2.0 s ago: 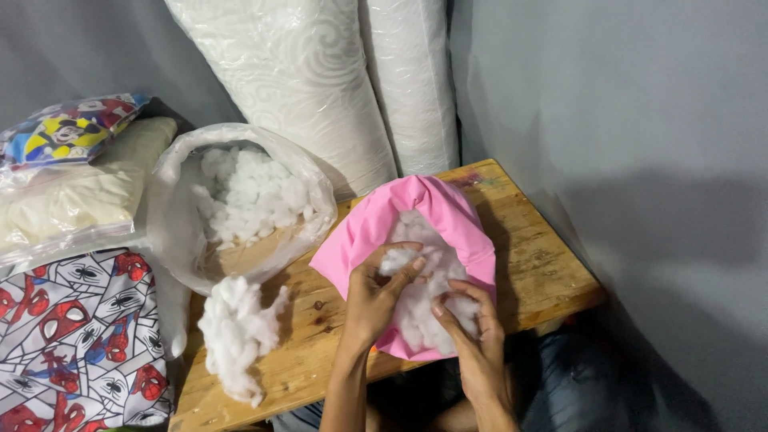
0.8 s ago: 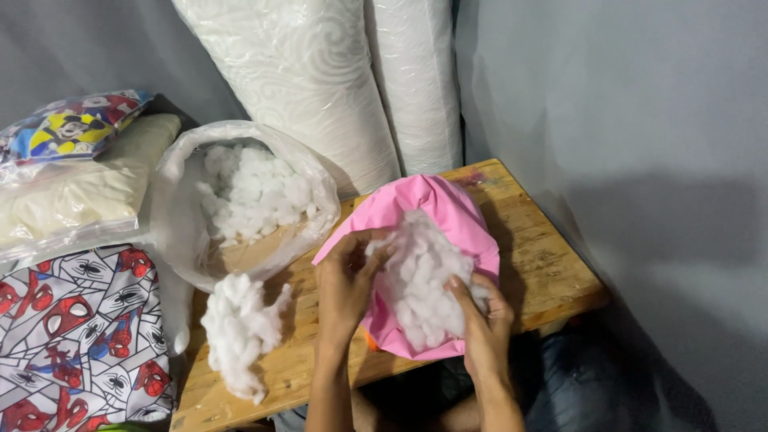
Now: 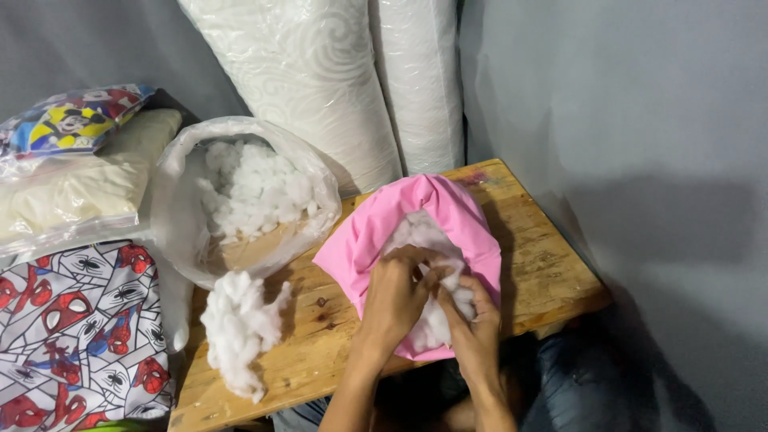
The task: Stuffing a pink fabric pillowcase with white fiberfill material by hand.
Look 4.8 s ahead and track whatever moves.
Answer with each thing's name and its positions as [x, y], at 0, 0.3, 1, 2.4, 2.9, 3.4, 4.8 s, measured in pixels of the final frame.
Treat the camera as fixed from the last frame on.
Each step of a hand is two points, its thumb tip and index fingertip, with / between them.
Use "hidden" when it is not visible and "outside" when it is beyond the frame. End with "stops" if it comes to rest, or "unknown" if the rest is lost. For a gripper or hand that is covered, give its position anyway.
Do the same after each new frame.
handful of white fiberfill: [456, 299] [471, 315] [478, 321] [460, 308] [500, 306] [475, 296] [467, 301]
left hand: [435, 272]/[439, 259] [433, 250]/[438, 240] [429, 285]/[434, 273] [438, 294]/[439, 276] [426, 280]/[418, 257] [465, 314]/[455, 281] [441, 304]/[442, 287]
right hand: [441, 292]/[450, 281] [454, 296]/[464, 289] [490, 286]/[485, 292] [443, 326]/[464, 282] [499, 313]/[506, 284] [476, 304]/[480, 279] [453, 311]/[479, 276]

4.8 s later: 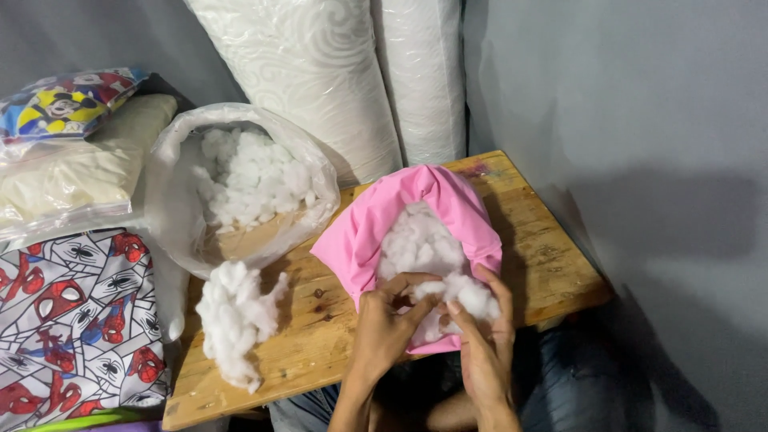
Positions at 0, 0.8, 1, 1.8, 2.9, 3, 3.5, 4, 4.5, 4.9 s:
handful of white fiberfill: [466, 295] [495, 297] [490, 300] [519, 306] [527, 313] [522, 314] [517, 309] [480, 303] [531, 299] [567, 311]
left hand: [440, 297]/[441, 280] [421, 293]/[415, 267] [400, 299]/[409, 294] [448, 281]/[447, 269] [458, 290]/[465, 270] [456, 302]/[465, 278] [467, 299]/[474, 284] [471, 326]/[472, 286] [443, 299]/[448, 277] [466, 321]/[477, 301]
right hand: [452, 305]/[478, 269] [482, 298]/[501, 280] [480, 300]/[484, 285] [511, 308]/[519, 286] [522, 302]/[524, 292] [517, 305]/[521, 294] [533, 317]/[518, 286] [483, 303]/[484, 285] [530, 297]/[537, 287] [572, 311]/[591, 305]

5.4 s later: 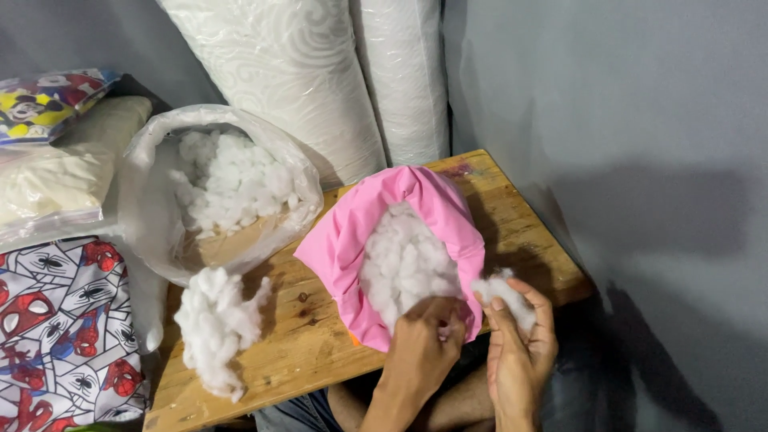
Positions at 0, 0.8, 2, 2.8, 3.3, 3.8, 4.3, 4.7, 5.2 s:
left hand: [453, 324]/[464, 313] [433, 284]/[442, 266] [380, 264]/[378, 250] [414, 290]/[404, 259] [424, 295]/[422, 280] [397, 288]/[398, 271] [460, 308]/[452, 302] [438, 328]/[438, 323] [373, 310]/[343, 306]
right hand: [498, 302]/[511, 285] [510, 304]/[522, 278] [482, 290]/[483, 272] [456, 296]/[448, 280] [434, 300]/[426, 291] [497, 268]/[521, 256] [458, 275]/[451, 277] [460, 282]/[452, 277] [406, 283]/[410, 262]

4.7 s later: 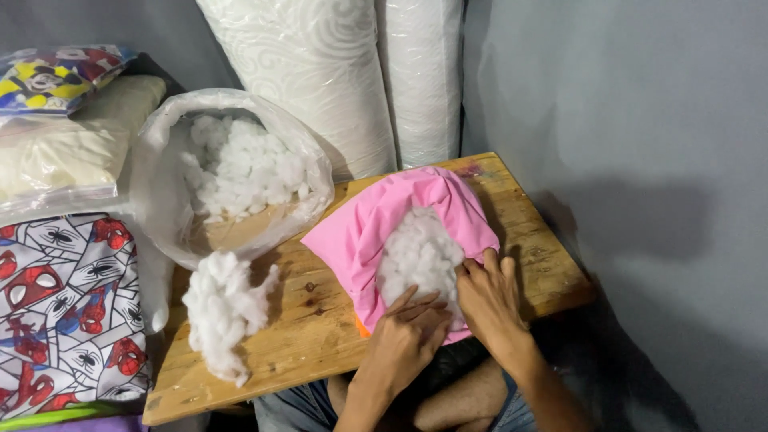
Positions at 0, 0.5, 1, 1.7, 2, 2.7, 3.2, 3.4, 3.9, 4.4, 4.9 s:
left hand: [450, 323]/[450, 319] [387, 303]/[355, 298] [351, 303]/[348, 309] [358, 302]/[362, 273] [381, 293]/[359, 285] [375, 297]/[366, 264] [394, 296]/[388, 279] [386, 288]/[385, 283] [408, 341]/[409, 334] [410, 336]/[410, 337] [411, 336]/[402, 341]
right hand: [471, 280]/[462, 276] [420, 278]/[425, 258] [413, 267]/[424, 254] [359, 296]/[367, 277] [395, 282]/[383, 253] [426, 286]/[421, 249] [419, 310]/[412, 284] [442, 306]/[422, 277] [425, 304]/[420, 304] [420, 313]/[412, 286] [420, 306]/[409, 294]

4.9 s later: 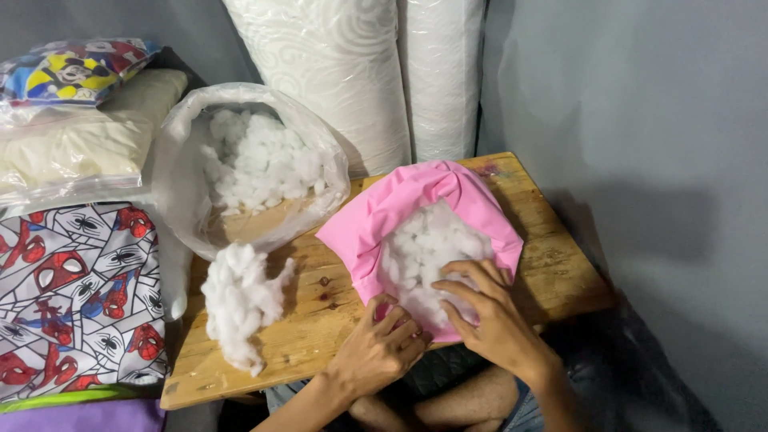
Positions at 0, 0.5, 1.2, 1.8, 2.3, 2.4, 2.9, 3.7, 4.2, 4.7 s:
large white fiberfill clump: [242, 301] [242, 301] [242, 301] [304, 294] [298, 294] [294, 291] [299, 290] [289, 294] stops
left hand: [431, 332]/[421, 337] [431, 337]/[425, 336] [330, 303]/[323, 290] [314, 328]/[305, 279] [307, 327]/[293, 281] [305, 319]/[290, 280] [308, 322]/[291, 273] [293, 322]/[274, 283] stops
right hand: [440, 303]/[430, 290] [449, 303]/[439, 299] [443, 304]/[444, 298] [334, 336]/[335, 316] [327, 336]/[324, 329] [335, 349]/[332, 345] [412, 258]/[410, 233] [312, 306]/[311, 272] [388, 285]/[409, 271] [439, 253]/[428, 258]

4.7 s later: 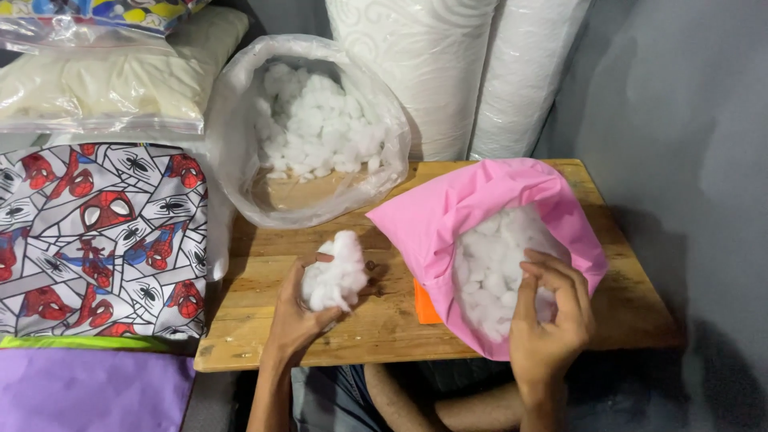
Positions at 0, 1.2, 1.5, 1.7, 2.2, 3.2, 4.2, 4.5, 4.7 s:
small white fiberfill tuft: hidden [458, 266] [464, 267] [478, 271] [521, 270] [491, 266] [490, 283] [469, 275] [464, 286]
left hand: [349, 307]/[329, 265] [366, 311]/[328, 250] [464, 318]/[440, 244] [491, 287]/[491, 261] [542, 278]/[528, 285] [507, 271]/[498, 260] [516, 284]/[506, 273] [475, 271]/[467, 265] [464, 280]/[460, 273]
right hand: [537, 268]/[524, 272] [476, 280]/[481, 262] [471, 279]/[478, 267] [494, 279]/[501, 270] [539, 291]/[541, 275] [565, 272]/[571, 271] [540, 274]/[548, 262] [585, 257]/[597, 246] [536, 243]/[541, 233]

